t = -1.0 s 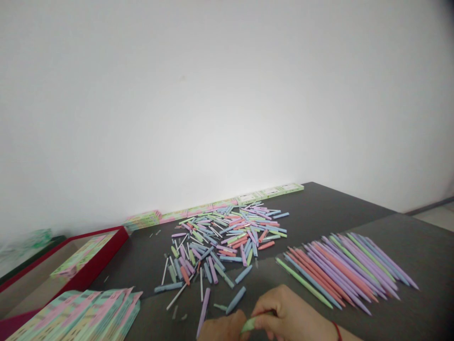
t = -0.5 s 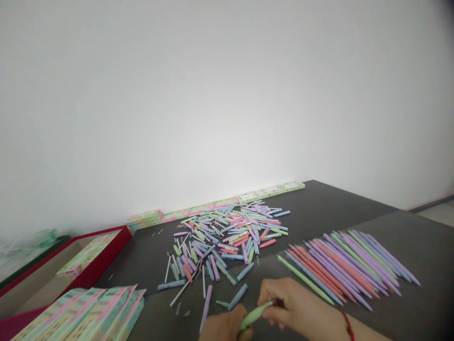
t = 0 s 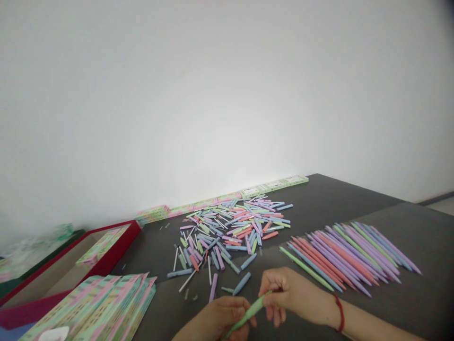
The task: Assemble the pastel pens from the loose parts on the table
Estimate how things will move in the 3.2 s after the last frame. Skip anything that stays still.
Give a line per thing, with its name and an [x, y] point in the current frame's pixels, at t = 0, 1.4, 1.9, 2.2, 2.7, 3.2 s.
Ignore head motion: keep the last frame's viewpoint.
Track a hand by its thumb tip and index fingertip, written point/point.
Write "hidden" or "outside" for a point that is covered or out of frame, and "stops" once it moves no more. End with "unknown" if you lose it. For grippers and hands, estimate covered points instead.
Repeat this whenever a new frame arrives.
green pen barrel: [237, 326] hidden hidden hidden [233, 317] [224, 322]
short green pen front section: [258, 303] [259, 283] [273, 252] [262, 271] [262, 271] hidden
white pen refill: hidden hidden hidden hidden [262, 276] [261, 298]
right hand: [262, 304]/[263, 302] [255, 285]/[259, 286] [270, 253]/[275, 262] [262, 277]/[254, 265] [267, 256]/[264, 268] [257, 275]/[258, 290]

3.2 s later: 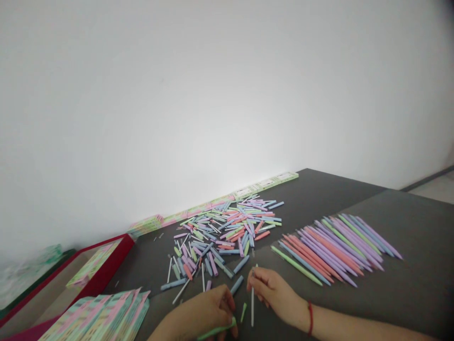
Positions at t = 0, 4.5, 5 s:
white pen refill: [253, 301] [262, 288] [271, 287]
right hand: [247, 278]/[250, 294] [257, 293]/[251, 295] [255, 255]/[248, 272]

